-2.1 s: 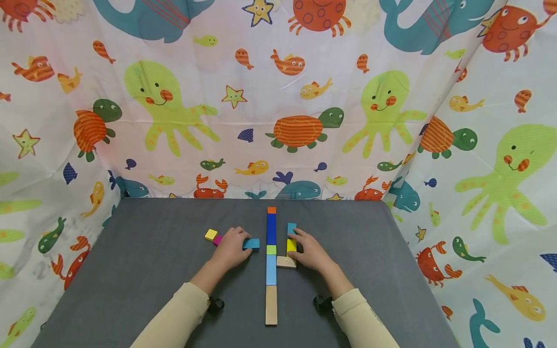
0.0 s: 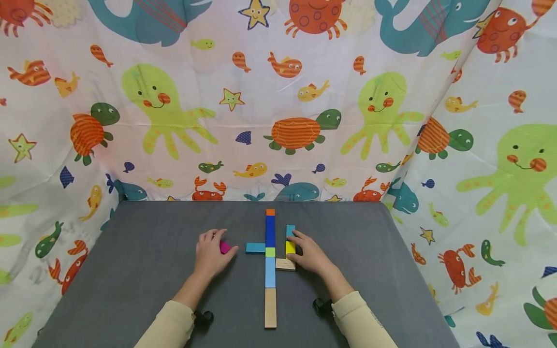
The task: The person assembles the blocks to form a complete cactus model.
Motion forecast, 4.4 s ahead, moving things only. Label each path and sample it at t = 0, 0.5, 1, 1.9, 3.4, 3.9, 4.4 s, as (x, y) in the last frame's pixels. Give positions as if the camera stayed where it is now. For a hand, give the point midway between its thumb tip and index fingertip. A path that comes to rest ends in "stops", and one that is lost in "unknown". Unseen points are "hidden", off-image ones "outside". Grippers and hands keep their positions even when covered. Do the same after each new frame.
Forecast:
magenta rectangular block: (223, 246) (222, 246) (222, 245) (235, 232) (250, 233) stops
left hand: (235, 237) (224, 245) (224, 245) (237, 231) (251, 231) (252, 234) (242, 234)

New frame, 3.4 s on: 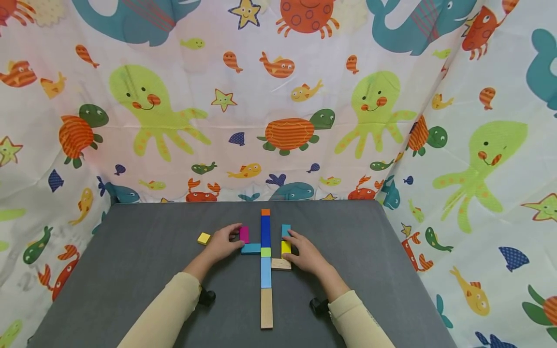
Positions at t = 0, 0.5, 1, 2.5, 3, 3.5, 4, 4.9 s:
small yellow cube: (204, 239) (204, 239) (204, 239) (206, 235) (213, 228) (227, 222) (238, 220) hidden
left hand: (246, 232) (247, 235) (236, 235) (210, 233) (219, 226) (232, 220) (242, 218) unknown

